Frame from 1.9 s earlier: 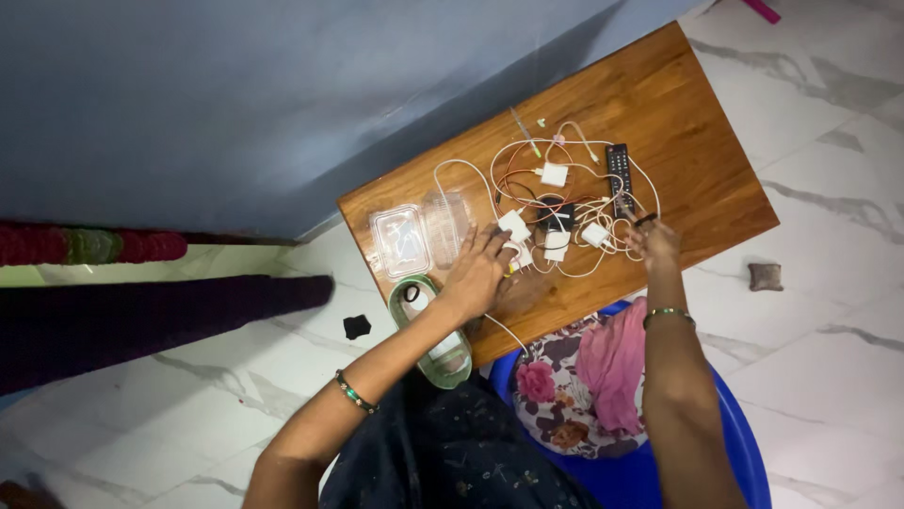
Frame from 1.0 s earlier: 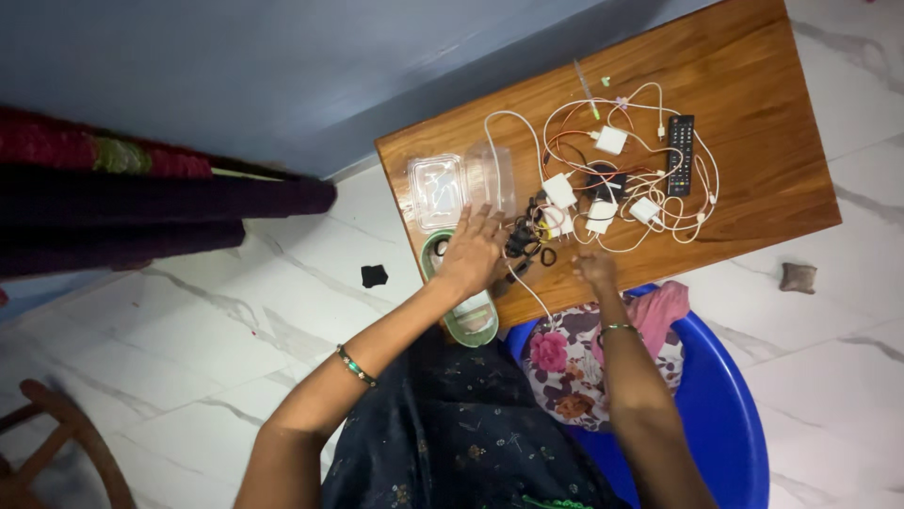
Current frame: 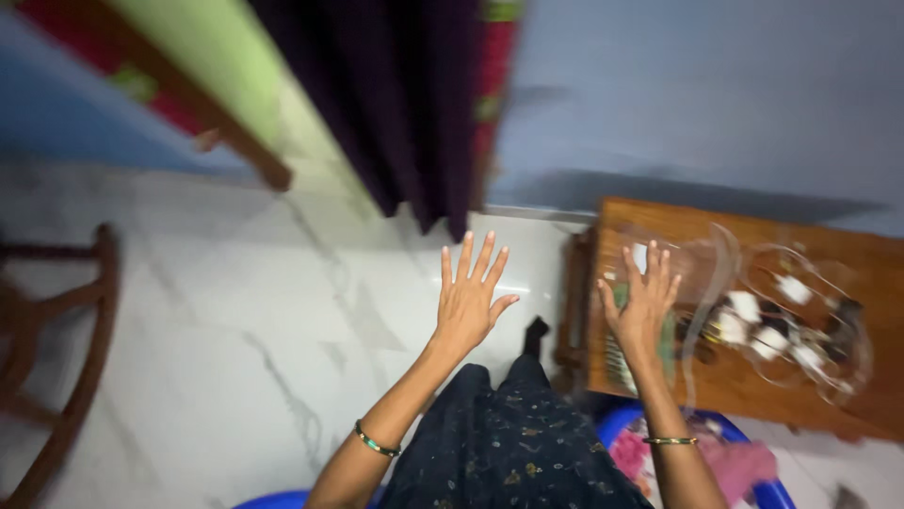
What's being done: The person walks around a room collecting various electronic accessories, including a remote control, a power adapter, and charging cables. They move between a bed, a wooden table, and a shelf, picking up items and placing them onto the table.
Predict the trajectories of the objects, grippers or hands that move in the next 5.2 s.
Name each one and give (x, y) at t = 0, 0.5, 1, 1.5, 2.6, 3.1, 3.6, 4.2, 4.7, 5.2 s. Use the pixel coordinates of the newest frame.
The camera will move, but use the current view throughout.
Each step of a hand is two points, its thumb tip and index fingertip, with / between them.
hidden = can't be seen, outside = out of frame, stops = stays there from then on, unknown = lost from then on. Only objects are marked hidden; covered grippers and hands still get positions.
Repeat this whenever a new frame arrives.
left hand: (518, 299)/(505, 248) (240, 308)/(188, 270) (155, 161)/(94, 127) outside outside outside outside outside outside outside
right hand: (600, 283)/(627, 250) (340, 246)/(330, 202) (203, 130)/(175, 77) outside outside outside outside outside outside outside

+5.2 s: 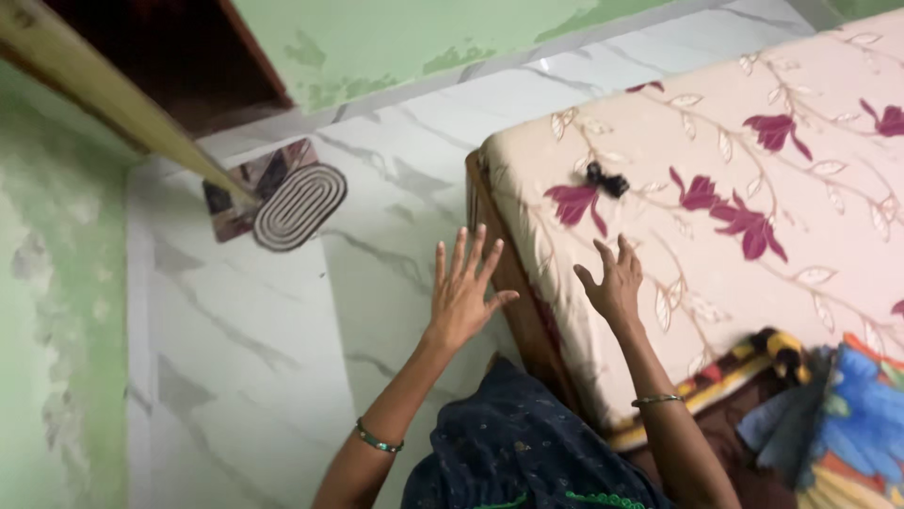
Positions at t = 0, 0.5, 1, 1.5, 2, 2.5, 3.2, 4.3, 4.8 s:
black bundled AV cable: (607, 180) (607, 180) (603, 181) (594, 197) (618, 184) (600, 353) outside outside outside
left hand: (518, 295)/(499, 239) (571, 223)/(571, 175) (566, 168)/(574, 135) (563, 154)/(573, 129) (624, 178)/(622, 176) (596, 359)/(598, 344) outside outside outside
right hand: (576, 269)/(598, 242) (608, 234)/(624, 213) (603, 199)/(614, 190) (584, 209)/(597, 213) (629, 204)/(600, 224) (608, 349)/(600, 357) outside outside outside

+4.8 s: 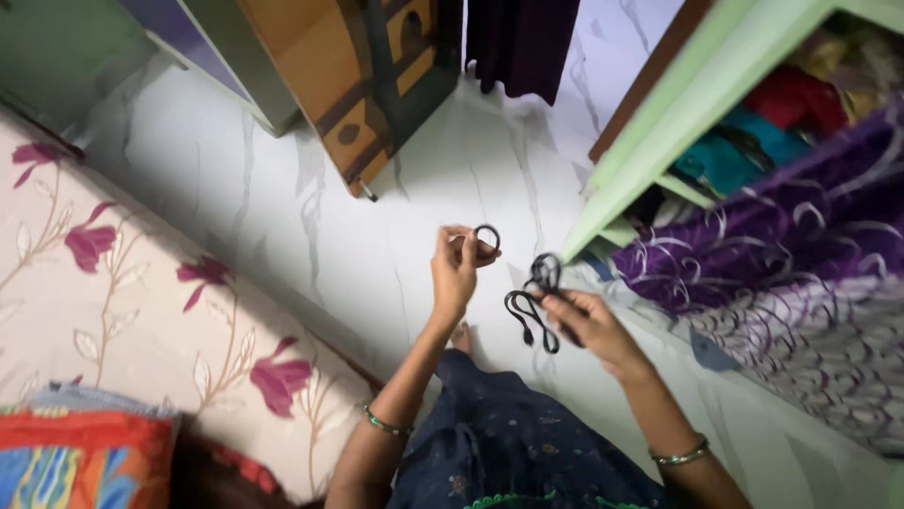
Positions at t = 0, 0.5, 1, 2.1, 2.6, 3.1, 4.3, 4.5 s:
black bundled AV cable: (544, 297) (557, 115) outside outside outside outside outside outside
black elastic band: (486, 238) hidden hidden hidden hidden hidden outside outside
left hand: (472, 236)/(472, 235) (499, 100)/(537, 136) outside/(574, 14) outside outside outside outside outside
right hand: (548, 303)/(532, 299) (573, 95)/(550, 106) outside outside outside outside outside outside

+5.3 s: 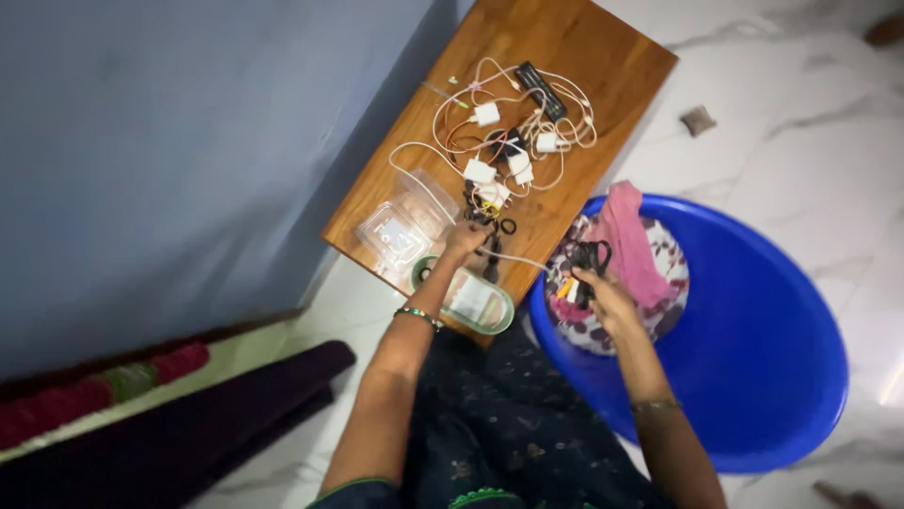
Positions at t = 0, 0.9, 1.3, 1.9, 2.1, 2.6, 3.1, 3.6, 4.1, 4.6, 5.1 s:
black bundled AV cable: (586, 269) (541, 124) (526, 121) (526, 121) (526, 121) hidden hidden hidden hidden hidden hidden
left hand: (497, 224)/(487, 235) (513, 187)/(502, 177) (519, 191)/(508, 177) (442, 288)/(411, 268) (405, 376)/(364, 367) outside outside outside outside outside outside
right hand: (577, 274)/(579, 272) (550, 117)/(548, 108) (581, 147)/(577, 135) (478, 237)/(468, 198) (436, 305)/(412, 264) outside outside outside outside outside outside

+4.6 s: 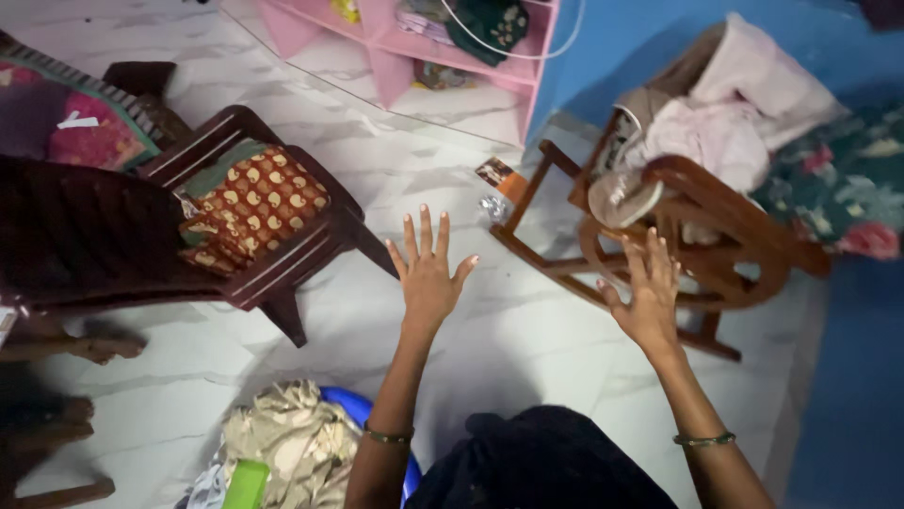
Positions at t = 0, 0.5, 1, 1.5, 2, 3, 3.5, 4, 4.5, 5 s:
left hand: (478, 258)/(443, 214) (421, 114)/(381, 79) (366, 51)/(323, 26) outside outside outside outside outside outside outside
right hand: (599, 284)/(627, 237) (543, 125)/(559, 82) (458, 43)/(460, 1) outside outside outside outside outside outside outside

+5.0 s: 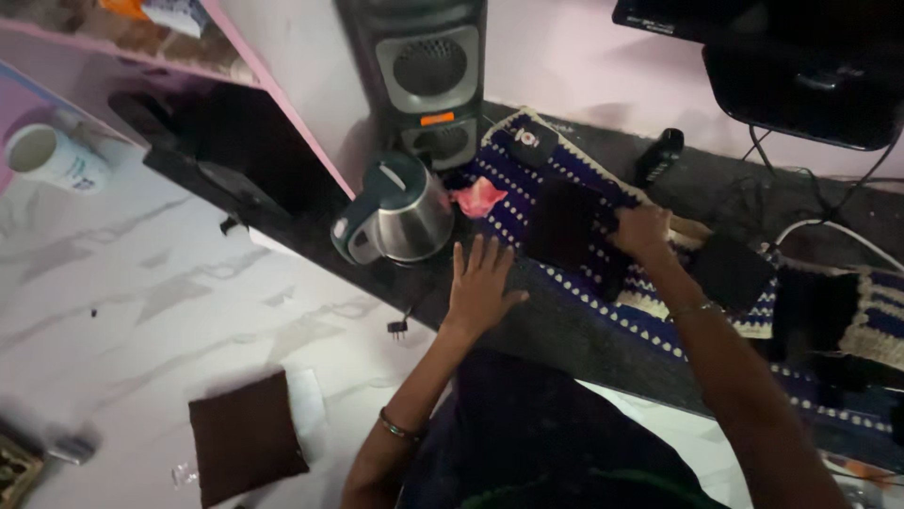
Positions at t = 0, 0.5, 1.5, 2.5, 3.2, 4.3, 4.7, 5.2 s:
black remote with blue and colored buttons: (612, 264) (602, 257) (565, 262) (678, 369) outside outside outside outside
left hand: (527, 296)/(507, 248) (562, 300)/(548, 248) (555, 280)/(567, 262) (662, 386)/(674, 368) outside outside outside outside
right hand: (610, 238)/(622, 221) (593, 244)/(605, 220) (583, 269)/(582, 258) (697, 397)/(693, 380) outside outside outside outside

